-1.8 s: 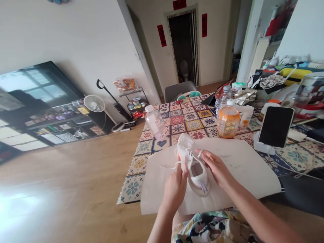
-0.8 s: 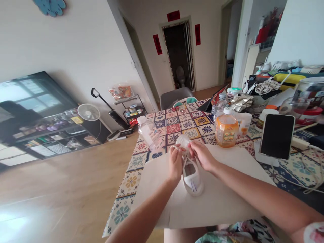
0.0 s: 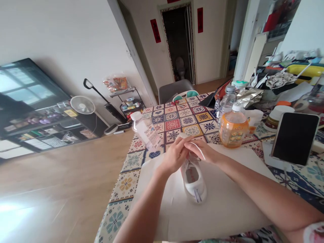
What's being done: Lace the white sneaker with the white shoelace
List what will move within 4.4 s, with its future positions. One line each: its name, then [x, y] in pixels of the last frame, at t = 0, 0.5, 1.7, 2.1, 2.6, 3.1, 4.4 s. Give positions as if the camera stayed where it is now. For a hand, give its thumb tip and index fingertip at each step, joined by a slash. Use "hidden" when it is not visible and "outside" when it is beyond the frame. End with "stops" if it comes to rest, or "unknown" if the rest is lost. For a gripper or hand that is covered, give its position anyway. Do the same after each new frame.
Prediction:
white shoelace: [191, 148] [189, 148] [186, 160] [188, 159] [189, 162] [187, 155] [188, 157]
left hand: [186, 146]/[194, 138] [188, 147]/[188, 142] [167, 167]/[163, 168] [178, 174]/[180, 169] [182, 166]/[180, 169] [183, 160]/[182, 161] [190, 156]/[185, 156]
right hand: [183, 145]/[188, 157] [195, 135]/[195, 143] [210, 155]/[220, 152] [209, 176]/[207, 175] [207, 167]/[209, 169] [193, 153]/[188, 157] [188, 159]/[187, 157]

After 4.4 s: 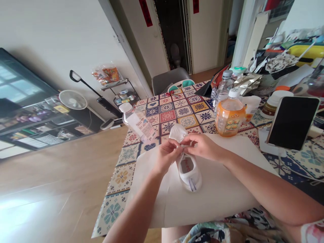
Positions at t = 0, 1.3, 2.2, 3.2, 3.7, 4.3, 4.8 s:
white shoelace: [182, 148] [182, 150] [182, 155] [182, 151] stops
left hand: [183, 147]/[179, 147] [179, 146]/[178, 148] [183, 158]/[181, 157] [182, 154]/[183, 153] [180, 150]/[179, 157] [148, 140]/[148, 139] [150, 132]/[144, 133]
right hand: [182, 150]/[181, 148] [187, 155]/[191, 159] [184, 157]/[180, 155] [187, 155]/[188, 153] [183, 153]/[188, 158] [207, 117]/[203, 121] [202, 121]/[198, 125]

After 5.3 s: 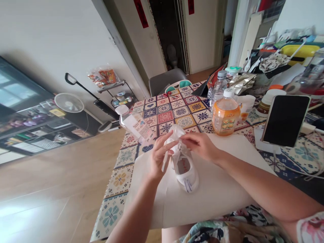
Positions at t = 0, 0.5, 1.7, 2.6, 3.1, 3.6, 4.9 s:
white shoelace: [179, 146] [179, 147] [178, 147] [180, 154] [179, 150] [181, 153] [180, 150]
left hand: [171, 151]/[178, 144] [180, 142]/[186, 134] [179, 145]/[177, 149] [162, 162]/[161, 162] [167, 150]/[168, 152] [175, 164]/[174, 159] [174, 153]/[175, 155]
right hand: [182, 141]/[178, 142] [180, 146]/[185, 157] [179, 155]/[182, 155] [201, 147]/[211, 149] [188, 139]/[187, 147] [191, 162]/[196, 161] [185, 145]/[183, 146]

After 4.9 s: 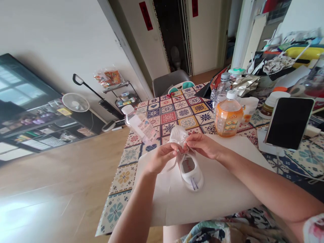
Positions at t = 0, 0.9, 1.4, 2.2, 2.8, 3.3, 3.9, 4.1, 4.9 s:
left hand: [178, 153]/[179, 155] [187, 150]/[181, 151] [184, 149]/[183, 148] [181, 147]/[178, 150] [176, 142]/[176, 145] [185, 159]/[183, 156] [186, 158]/[182, 160] [187, 156]/[184, 158] [143, 147]/[152, 149]
right hand: [188, 145]/[186, 146] [183, 142]/[186, 146] [183, 151]/[184, 152] [187, 159]/[191, 160] [186, 162]/[189, 157] [195, 172]/[198, 171] [192, 157]/[189, 156] [185, 158]/[187, 155] [207, 117]/[205, 124]

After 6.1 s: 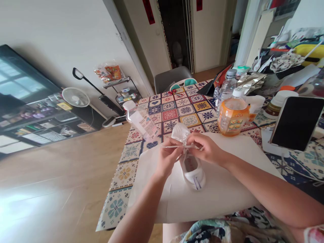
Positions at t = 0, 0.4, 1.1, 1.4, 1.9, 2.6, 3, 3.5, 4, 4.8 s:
left hand: [185, 146]/[181, 148] [183, 143]/[179, 147] [165, 136]/[160, 141] [175, 143]/[171, 143] [179, 154]/[178, 156] [170, 152]/[170, 157] [160, 176]/[157, 172] [178, 156]/[181, 151] [177, 156]/[177, 159] [188, 150]/[184, 145]
right hand: [189, 150]/[188, 150] [189, 146]/[189, 148] [208, 132]/[213, 137] [200, 152]/[207, 154] [199, 159]/[202, 158] [215, 154]/[216, 154] [238, 165]/[242, 171] [197, 162]/[200, 160] [196, 144]/[194, 147] [183, 151]/[186, 150]

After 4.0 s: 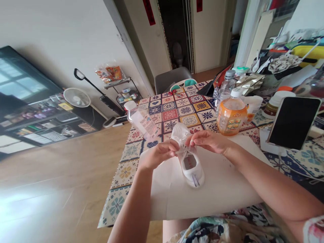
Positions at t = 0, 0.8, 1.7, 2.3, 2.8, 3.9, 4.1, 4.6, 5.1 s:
left hand: [177, 155]/[176, 158] [187, 149]/[183, 144] [186, 146]/[184, 146] [184, 144]/[179, 148] [181, 142]/[179, 145] [189, 155]/[185, 154] [190, 155]/[187, 154] [169, 146]/[169, 154] [150, 148]/[152, 151]
right hand: [195, 143]/[193, 146] [182, 150]/[185, 149] [184, 152]/[185, 151] [188, 158]/[194, 160] [189, 163]/[194, 164] [193, 155]/[188, 153] [193, 155]/[195, 155] [200, 140]/[203, 146] [215, 123]/[215, 132]

